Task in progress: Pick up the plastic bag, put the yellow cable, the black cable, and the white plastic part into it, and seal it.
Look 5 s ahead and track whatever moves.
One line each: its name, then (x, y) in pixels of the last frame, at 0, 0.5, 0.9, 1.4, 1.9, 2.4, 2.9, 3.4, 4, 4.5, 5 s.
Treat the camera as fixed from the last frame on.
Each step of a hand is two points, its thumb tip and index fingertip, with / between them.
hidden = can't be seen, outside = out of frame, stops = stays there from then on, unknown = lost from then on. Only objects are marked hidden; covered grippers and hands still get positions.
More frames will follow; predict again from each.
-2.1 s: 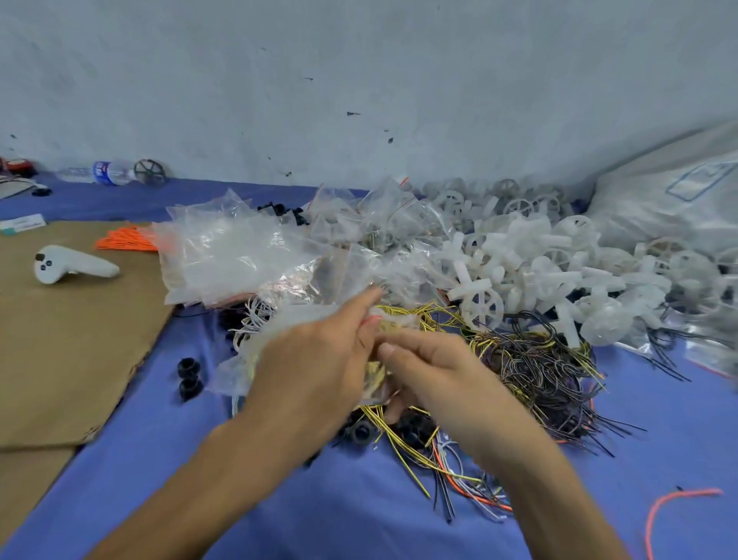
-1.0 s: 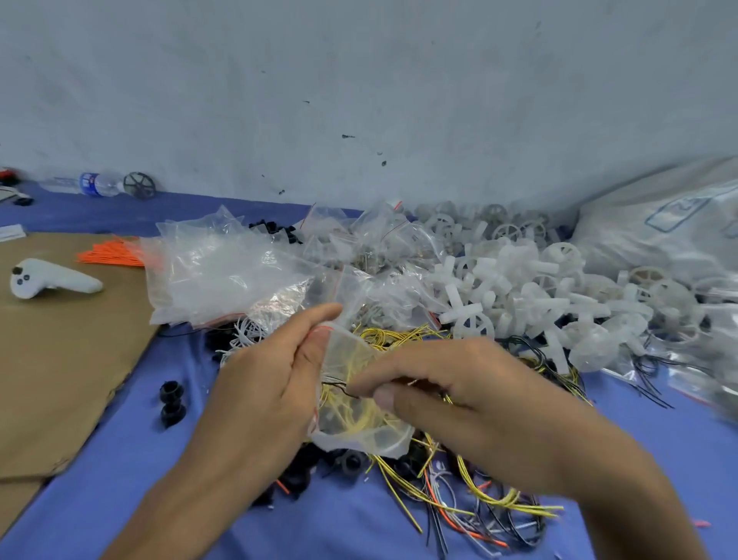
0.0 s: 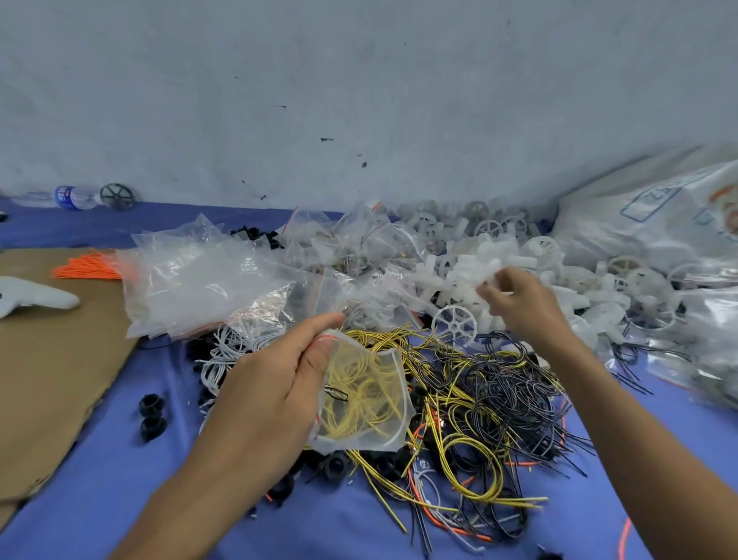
clear zip bag with red seal: (360, 393) (358, 395) (296, 402) (347, 400) (359, 404) (360, 405) (369, 384) (351, 410) (354, 421) (341, 395) (342, 406)
white plastic spoked wheel part: (475, 281) (387, 419) (297, 398) hidden hidden hidden hidden hidden hidden hidden hidden
white plastic spoked wheel part: (454, 326) (454, 326) (454, 326) (454, 326) (455, 325) (460, 381) (390, 404) (325, 424) (327, 434) (320, 430) (313, 426)
black plastic cap: (550, 557) (550, 557) (550, 557) (550, 557) (550, 557) (550, 557) (550, 557) (550, 557) outside (338, 438) (309, 450)
left hand: (327, 339)/(350, 315) (346, 329)/(355, 311) (378, 422)/(393, 351) (314, 334)/(329, 303) (324, 344)/(342, 318) (334, 334)/(350, 314) (353, 348)/(370, 315) (332, 332)/(341, 309) (326, 351)/(341, 321) (337, 350)/(339, 344) (329, 366)/(314, 336)
right hand: (477, 285)/(486, 287) (414, 404)/(399, 405) (354, 397)/(316, 373) (413, 366)/(388, 359) (475, 316)/(460, 322) (509, 369)/(489, 363) (328, 425)/(307, 420) (555, 542)/(549, 537) outside (330, 435)/(337, 426) (373, 367)/(375, 357)

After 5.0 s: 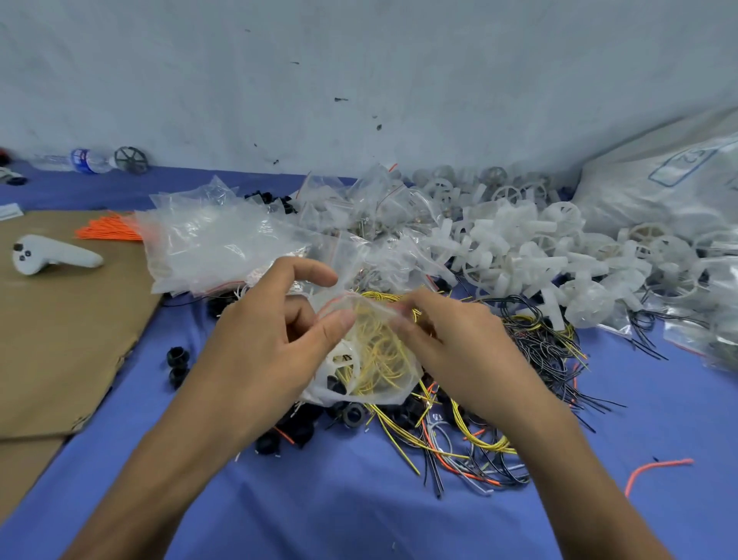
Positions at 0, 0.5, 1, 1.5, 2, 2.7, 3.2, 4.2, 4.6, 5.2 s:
clear zip bag with red seal: (363, 352) (328, 321) (375, 366) (380, 391) (371, 380) (390, 392) (396, 414) (380, 403) (398, 397) (398, 398)
black cable bundle: hidden hidden (373, 459) (364, 441) (360, 444) (353, 449) (357, 450) (365, 453) (367, 458) (369, 459)
white plastic spoked wheel part: hidden hidden (355, 426) (353, 419) (335, 403) (348, 424) (349, 427) (351, 434) (350, 428) (354, 433)
white plastic spoked wheel part: (337, 367) (307, 342) (379, 441) (379, 432) (361, 412) (380, 436) (393, 449) (386, 447) (386, 441) (393, 445)
black plastic cap: (336, 384) (310, 369) (319, 433) hidden hidden hidden hidden hidden hidden hidden
small clear bag of hardware: (398, 262) (398, 262) (398, 262) (398, 262) (398, 257) (454, 206) (387, 412) (387, 397) (404, 403) (401, 412)
left hand: (353, 310)/(338, 282) (273, 358)/(277, 355) (270, 297)/(276, 292) (318, 357)/(325, 344) (324, 353)/(333, 346) (354, 343)/(357, 345) (362, 353)/(378, 345) (316, 343)/(302, 320) (352, 318)/(320, 283) (328, 327)/(323, 311)
right hand: (392, 318)/(394, 310) (393, 265)/(377, 275) (480, 255)/(448, 250) (459, 259)/(439, 255) (427, 253)/(420, 248) (491, 196)/(458, 169) (380, 377)/(368, 380) (315, 352)/(317, 332) (342, 330)/(362, 320) (389, 339)/(398, 323)

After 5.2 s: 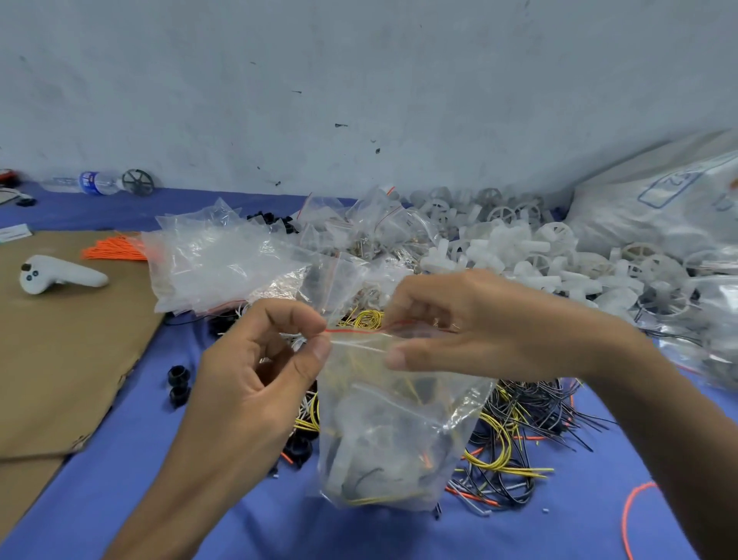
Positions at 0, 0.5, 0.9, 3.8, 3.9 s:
clear zip bag with red seal: (394, 416) (386, 409) (418, 434) hidden hidden
left hand: (327, 347)/(322, 331) (308, 350)/(300, 311) (447, 363)/(443, 348) unknown
right hand: (385, 359)/(394, 343) (467, 349)/(474, 351) (453, 361)/(449, 360) unknown

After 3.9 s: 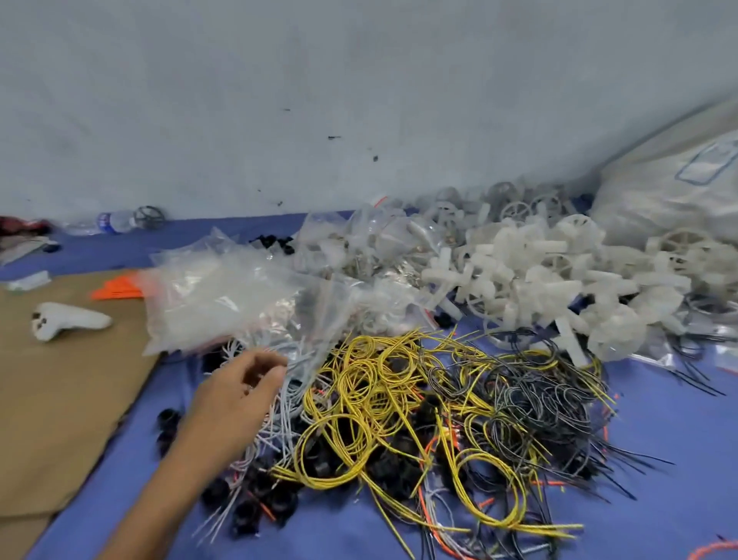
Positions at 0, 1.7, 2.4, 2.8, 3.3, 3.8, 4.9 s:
clear zip bag with red seal: (263, 300) (327, 333) (196, 331) (239, 333) (309, 363) (301, 385) (340, 424)
coiled white cable: (297, 352) hidden (280, 363) (392, 325) (350, 419) hidden hidden
coiled yellow cable: (491, 492) (491, 492) (491, 492) (491, 492) (491, 492) (491, 492) (467, 460)

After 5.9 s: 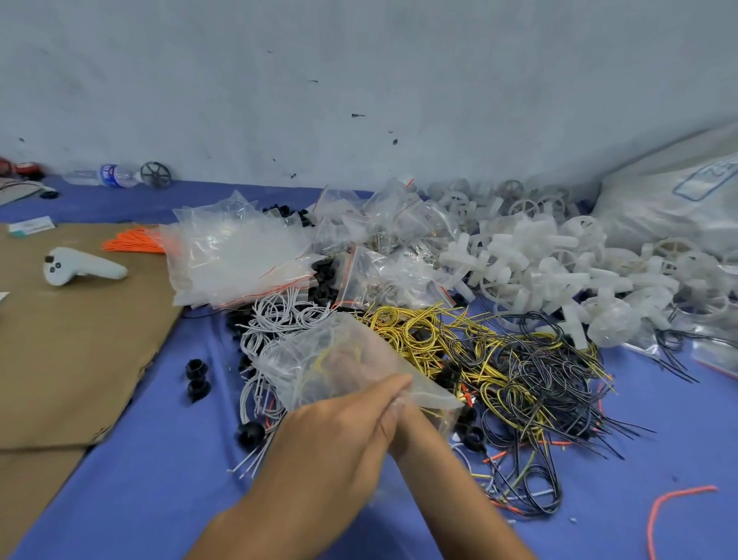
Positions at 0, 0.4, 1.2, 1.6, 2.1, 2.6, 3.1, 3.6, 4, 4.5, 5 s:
clear zip bag with red seal: (346, 369) (371, 384) (383, 389) (383, 392) (345, 379) (346, 378) (382, 397) (383, 401) (386, 401) (369, 373) (387, 392)
coiled yellow cable: (423, 433) (384, 401) (400, 399) (400, 404) (319, 386) (315, 384) (390, 405) (394, 410) (397, 413) (401, 408) (405, 403)
black cable bundle: hidden hidden (641, 350) (603, 353) (359, 378) (337, 384) hidden hidden hidden hidden hidden
black plastic cap: (466, 416) (466, 416) (466, 416) (466, 416) (466, 416) (466, 416) (466, 416) (467, 419) (448, 462) (394, 419) (391, 408)
left hand: (399, 412)/(417, 375) (365, 365)/(383, 333) (376, 375)/(396, 340) (386, 371)/(404, 336) (400, 416)/(413, 377) (394, 422)/(409, 373) (370, 361)/(385, 334) (377, 369)/(390, 338) (382, 366)/(393, 339) (388, 380)/(407, 344) (389, 383)/(406, 348)

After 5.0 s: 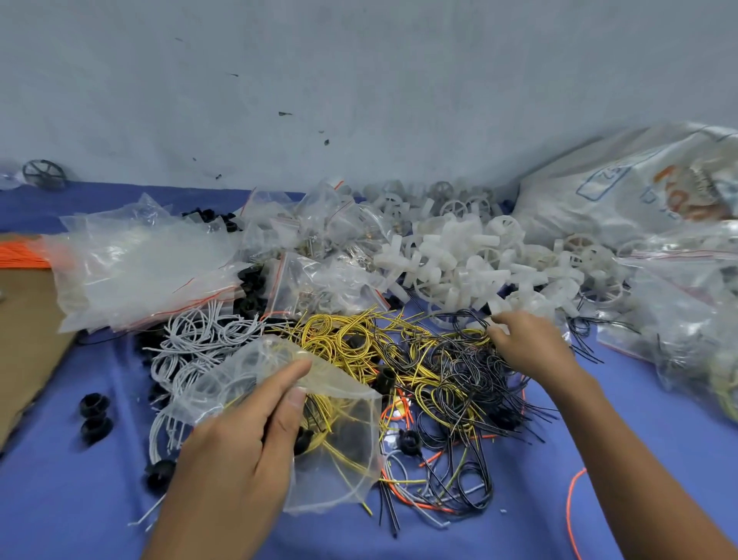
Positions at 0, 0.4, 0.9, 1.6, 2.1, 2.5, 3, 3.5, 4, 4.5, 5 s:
clear zip bag with red seal: (306, 416) (310, 413) (307, 418) (250, 390) (284, 302) (308, 282) (339, 318) (355, 316) (339, 325) (337, 319) (307, 312)
coiled yellow cable: (321, 430) (324, 431) (336, 430) (324, 366) (317, 331) (315, 336) (345, 333) (356, 338) (352, 336) (348, 333) (316, 316)
white plastic spoked wheel part: (502, 309) (500, 307) (379, 453) (293, 381) (247, 343) (278, 324) hidden hidden hidden hidden hidden
white plastic spoked wheel part: (482, 281) (482, 281) (482, 281) (482, 281) (482, 281) (482, 281) (488, 278) (457, 310) (349, 316) (302, 325) (216, 258)
left hand: (306, 407)/(327, 364) (309, 401)/(333, 358) (329, 388)/(342, 351) (296, 383)/(324, 319) (253, 209)/(273, 204) (281, 175)/(289, 163) (326, 295)/(333, 271) (344, 277)/(347, 256) (337, 290)/(341, 265) (309, 278)/(318, 253) (271, 282)/(293, 231)
right hand: (494, 324)/(497, 324) (502, 308)/(501, 300) (429, 476)/(400, 482) (304, 407)/(278, 409) (476, 302)/(459, 297) (458, 297)/(446, 280) (490, 279)/(480, 274) (457, 295)/(445, 274) (360, 310)/(357, 287) (360, 213)/(337, 203) (331, 222)/(320, 211)

